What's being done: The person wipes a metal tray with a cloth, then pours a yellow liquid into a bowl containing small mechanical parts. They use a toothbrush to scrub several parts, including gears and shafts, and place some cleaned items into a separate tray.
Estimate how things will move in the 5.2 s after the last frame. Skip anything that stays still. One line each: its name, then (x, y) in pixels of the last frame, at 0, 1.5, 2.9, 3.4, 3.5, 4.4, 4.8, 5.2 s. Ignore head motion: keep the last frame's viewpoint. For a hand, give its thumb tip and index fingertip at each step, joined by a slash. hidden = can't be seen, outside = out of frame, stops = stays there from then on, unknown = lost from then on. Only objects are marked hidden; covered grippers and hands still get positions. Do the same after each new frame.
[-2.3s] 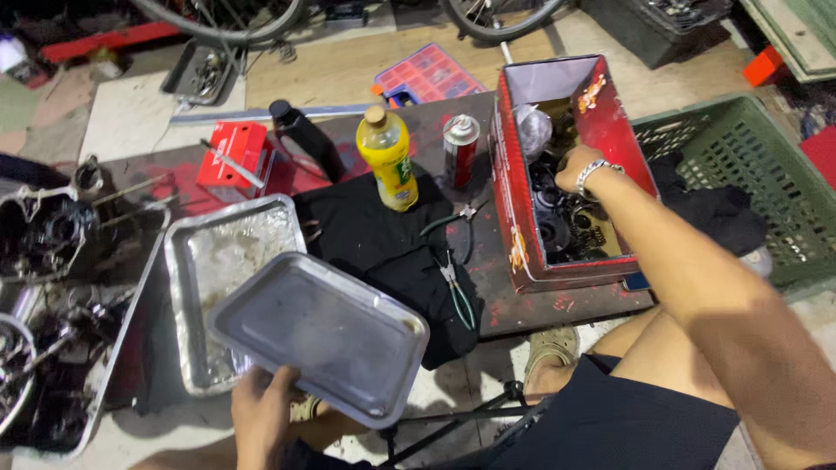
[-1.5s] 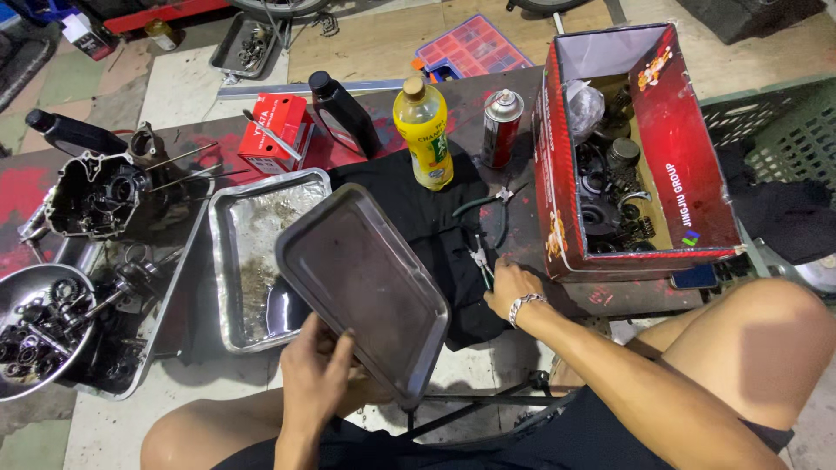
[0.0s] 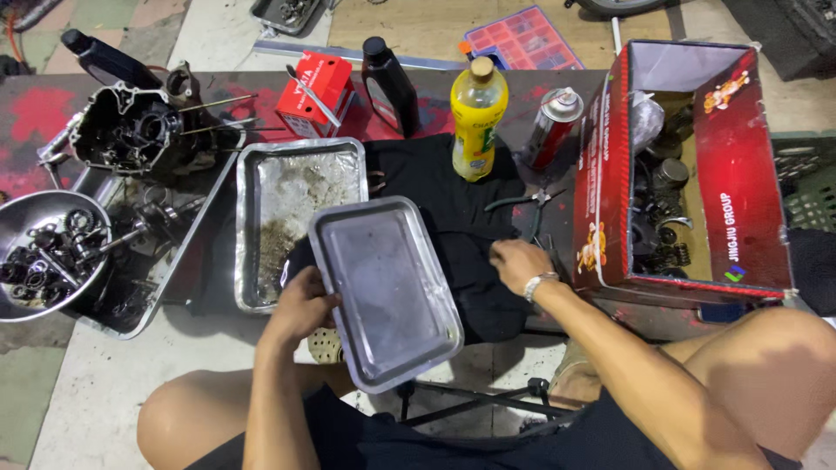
small clean metal tray: (385, 292) (446, 274) stops
black wiping rag: (486, 287) (414, 247) (465, 331) (452, 258) (441, 238) (442, 321) (416, 254) (436, 251)
left hand: (336, 296)/(334, 279) (386, 256)/(389, 266) (395, 263)/(393, 278) (398, 264)/(399, 275) (398, 263)/(401, 274) (393, 259)/(391, 272) (396, 264)/(395, 279) (394, 264)/(396, 277)
right hand: (492, 259)/(495, 252) (417, 286)/(408, 264) (470, 366)/(465, 354) (465, 263)/(463, 257) (457, 244)/(454, 237) (464, 340)/(461, 334) (426, 272)/(427, 268) (438, 276)/(434, 259)

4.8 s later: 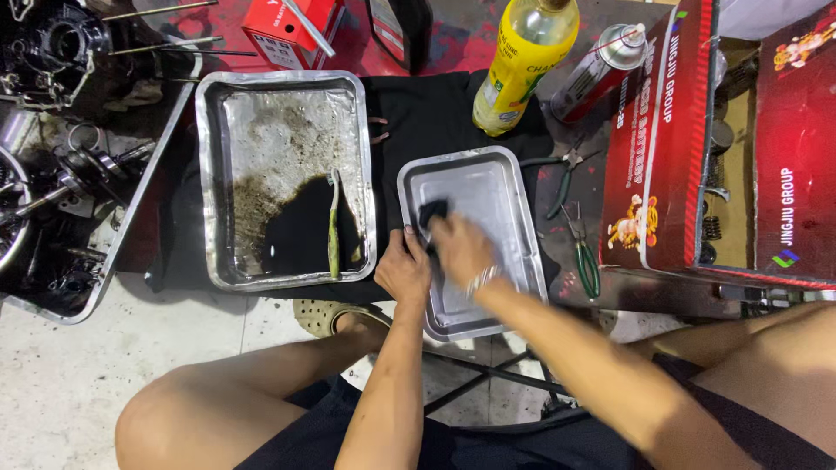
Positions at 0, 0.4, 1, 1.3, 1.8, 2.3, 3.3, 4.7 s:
black wiping rag: (434, 218) (463, 217) (462, 175) (426, 193) (499, 282) (419, 183) (440, 286) hidden
right hand: (443, 237)/(443, 232) (459, 243)/(454, 223) (447, 191)/(458, 163) (426, 225)/(414, 198) (524, 301)/(506, 293) (424, 207)/(416, 194) (450, 311)/(437, 285) (542, 195)/(563, 156)

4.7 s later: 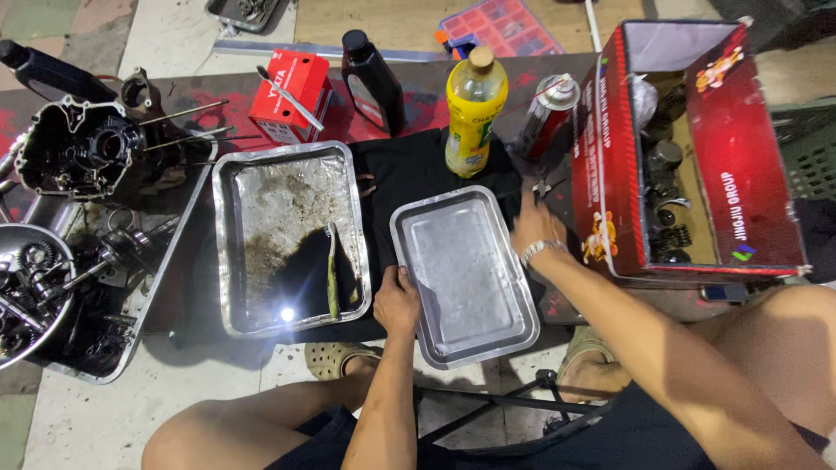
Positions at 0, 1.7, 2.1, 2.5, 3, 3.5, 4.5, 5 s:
small clean metal tray: (464, 275) hidden hidden hidden outside outside hidden hidden
black wiping rag: hidden (550, 304) (646, 221) hidden hidden hidden (675, 211) (675, 211)
round steel bowl of parts: (26, 292) (26, 292) (26, 292) (26, 292) (79, 293) outside (467, 241) (470, 240)
metal gear shaft: hidden hidden hidden hidden (108, 272) (31, 330) (500, 258) (503, 261)
right hand: (517, 224)/(531, 189) (537, 300)/(549, 272) (645, 248)/(654, 219) (520, 189)/(547, 146) (176, 372)/(174, 355) (235, 351)/(234, 341) (517, 289)/(511, 283) (516, 291)/(520, 278)

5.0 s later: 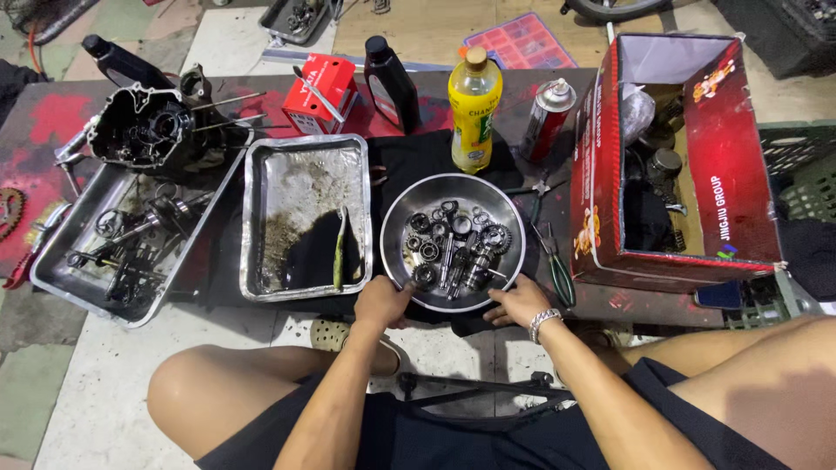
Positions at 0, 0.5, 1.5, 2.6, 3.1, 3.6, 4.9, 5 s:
yellow plastic bottle: (474, 112) (474, 112) (474, 112) (519, 287) (509, 286) (505, 282) (531, 285) (530, 285)
tan bottle cap: (475, 56) (475, 56) (475, 56) (470, 258) (453, 253) (437, 239) (422, 219) (422, 219)
metal gear shaft: (482, 264) (471, 273) (454, 268) stops
left hand: (412, 285)/(396, 299) (417, 271)/(410, 267) (426, 279)/(422, 268) (465, 258)/(474, 232) (459, 242)/(440, 269) (440, 238)/(424, 265) (420, 208)/(407, 230) (421, 209)/(407, 231)
right hand: (491, 291)/(498, 282) (484, 295)/(486, 289) (459, 186)/(490, 157) (533, 328)/(527, 275) (518, 320)/(520, 270) (515, 319)/(516, 268) (543, 319)/(549, 270) (544, 318)/(548, 271)

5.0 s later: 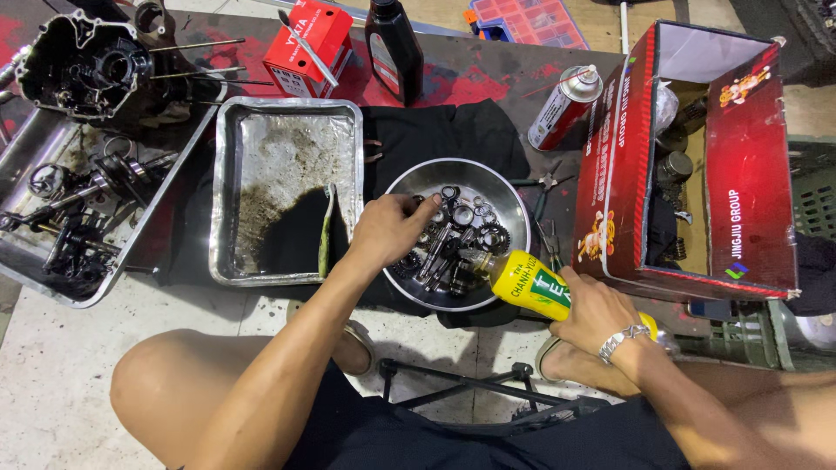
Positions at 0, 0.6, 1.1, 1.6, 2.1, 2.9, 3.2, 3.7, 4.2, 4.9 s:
yellow plastic bottle: (546, 290) (547, 291) (548, 291) (536, 280) (508, 302) (504, 304) (507, 297) (520, 306) (518, 299) (463, 91)
tan bottle cap: (427, 202) (427, 205) (423, 210) (423, 208) (442, 279) (436, 289) (443, 279) (460, 288) hidden hidden
left hand: (438, 200)/(416, 220) (440, 203)/(415, 226) (434, 210)/(418, 211) (425, 221)/(428, 198) (453, 279)/(456, 267) (457, 262)/(458, 261) (471, 280)/(470, 254) (476, 286)/(474, 262) (466, 264)/(460, 249) (275, 220)/(260, 203)
right hand: (557, 326)/(565, 275) (560, 326)/(568, 270) (559, 328)/(567, 275) (542, 320)/(558, 261) (516, 343)/(516, 287) (509, 354)/(512, 293) (509, 350)/(514, 292) (530, 360)/(508, 303) (533, 348)/(517, 294) (444, 113)/(464, 108)

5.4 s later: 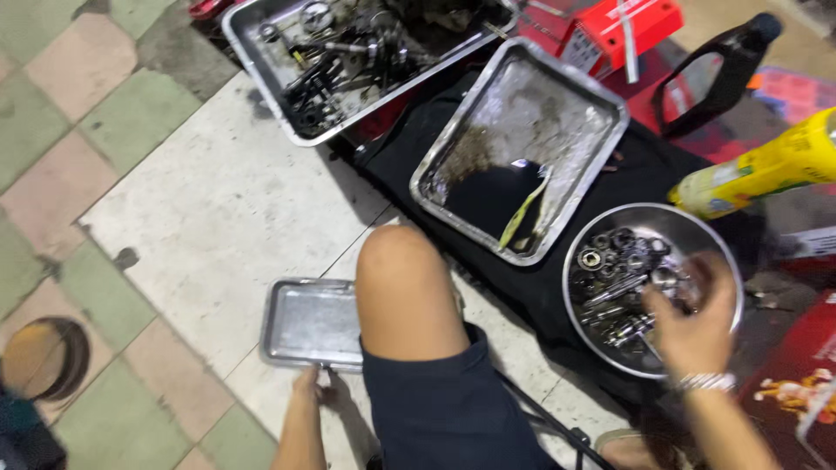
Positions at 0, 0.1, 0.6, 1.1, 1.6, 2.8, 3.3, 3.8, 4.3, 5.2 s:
small clean metal tray: (320, 324) (318, 332) (275, 312) (217, 258) (181, 167) (401, 217) (454, 231) (498, 208) stops
oily metal tray: (520, 150) (520, 150) (522, 158) (496, 145) (360, 206) (288, 315) (288, 315) hidden hidden hidden
metal gear shaft: (639, 319) (639, 319) (639, 319) (639, 319) (639, 319) (639, 319) (639, 319) (644, 343) (684, 348) (708, 339)
left hand: (318, 341)/(325, 352) (334, 358)/(342, 367) (283, 345)/(289, 344) (217, 323)/(219, 323) (174, 252)/(180, 255) (343, 228)/(340, 233) (413, 229)/(404, 213) (574, 323)/(573, 314) (573, 324)/(566, 319) (564, 318)/(567, 307)
right hand: (647, 295)/(703, 260) (617, 321)/(651, 287) (522, 258)/(513, 264) (530, 258)/(523, 260) (442, 243)/(438, 244) (402, 320)/(403, 315) (580, 424)/(573, 394) (635, 367)/(636, 361) (674, 354)/(689, 351) (690, 340)/(710, 334)

